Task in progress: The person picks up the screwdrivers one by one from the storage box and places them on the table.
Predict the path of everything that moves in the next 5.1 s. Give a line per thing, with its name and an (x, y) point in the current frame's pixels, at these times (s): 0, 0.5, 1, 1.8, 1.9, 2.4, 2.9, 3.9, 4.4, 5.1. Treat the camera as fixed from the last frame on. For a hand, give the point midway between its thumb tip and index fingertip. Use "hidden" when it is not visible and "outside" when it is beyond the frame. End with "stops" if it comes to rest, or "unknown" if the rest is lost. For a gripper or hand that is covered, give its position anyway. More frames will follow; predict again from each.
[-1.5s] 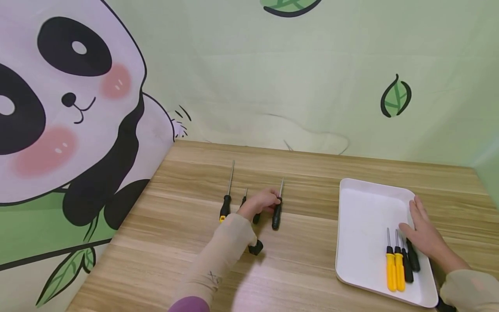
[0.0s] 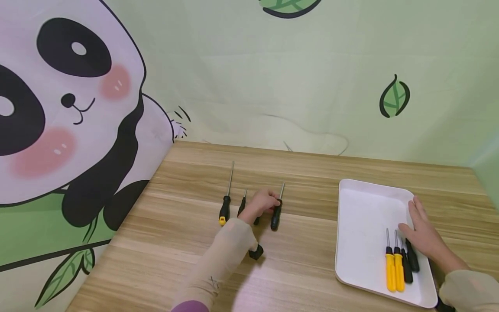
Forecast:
left hand: (275, 199) (274, 198) (274, 195) (286, 195) (288, 196) (300, 199) (313, 204) (344, 218) (356, 228) (365, 235)

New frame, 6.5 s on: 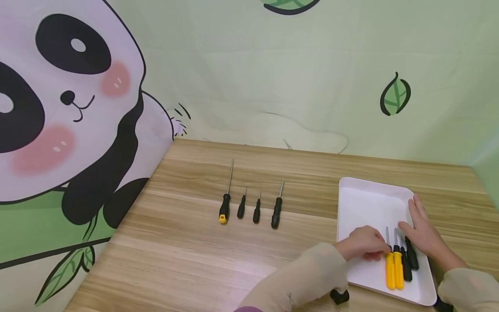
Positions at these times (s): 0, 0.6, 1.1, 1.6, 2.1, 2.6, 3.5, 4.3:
yellow-handled screwdriver: (390, 261) (390, 261) (388, 261) (385, 262) (384, 260) (383, 260) (379, 250) (379, 239)
left hand: (373, 243) (374, 245) (376, 247) (377, 248) (375, 248) (374, 245) (370, 233) (370, 222)

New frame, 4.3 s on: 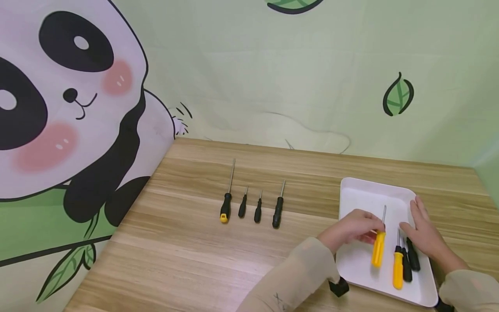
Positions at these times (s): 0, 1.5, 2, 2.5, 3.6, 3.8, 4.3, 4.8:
yellow-handled screwdriver: (380, 239) (362, 218) (352, 212) (336, 206) (313, 206) (310, 207) (304, 207) (303, 208)
left hand: (371, 223) (353, 203) (345, 198) (330, 192) (308, 192) (306, 193) (300, 193) (298, 195)

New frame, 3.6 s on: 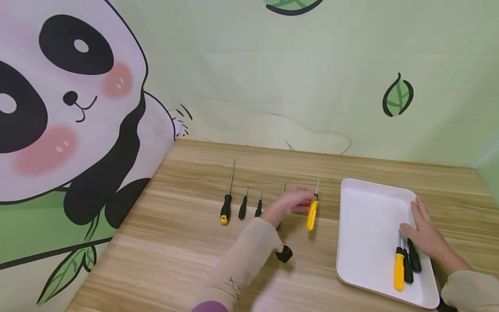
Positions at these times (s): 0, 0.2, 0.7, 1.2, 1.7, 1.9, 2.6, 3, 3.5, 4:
yellow-handled screwdriver: (313, 207) (311, 208) (306, 207) stops
left hand: (309, 193) (306, 194) (301, 194) (299, 196) (297, 197) (297, 197) stops

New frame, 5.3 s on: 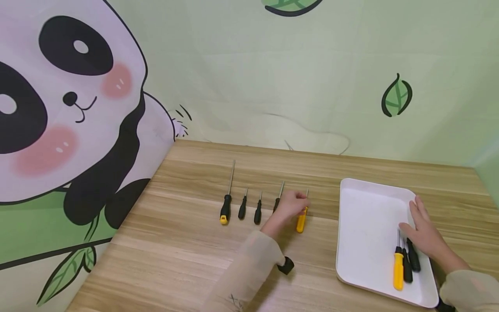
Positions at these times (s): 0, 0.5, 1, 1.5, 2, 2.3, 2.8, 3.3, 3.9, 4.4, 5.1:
left hand: (302, 197) (312, 198) (325, 202) (337, 208) (351, 218) (359, 226) (368, 236) (370, 245) (377, 249) (384, 253) (384, 252)

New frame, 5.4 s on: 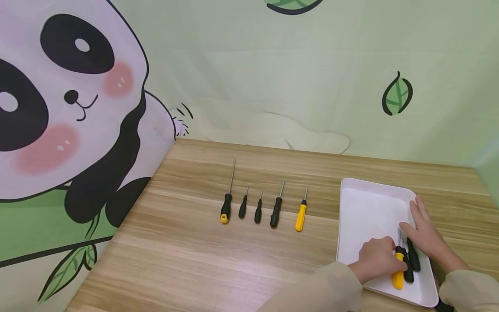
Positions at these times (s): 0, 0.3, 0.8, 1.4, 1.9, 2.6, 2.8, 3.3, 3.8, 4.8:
yellow-handled screwdriver: (399, 262) (398, 261) (397, 259) (396, 255) (392, 252) (392, 248) (389, 242) (382, 233) (373, 224) (350, 208)
left hand: (386, 252) (386, 252) (385, 258) (383, 249) (378, 245) (378, 240) (376, 236) (369, 226) (361, 218) (341, 204)

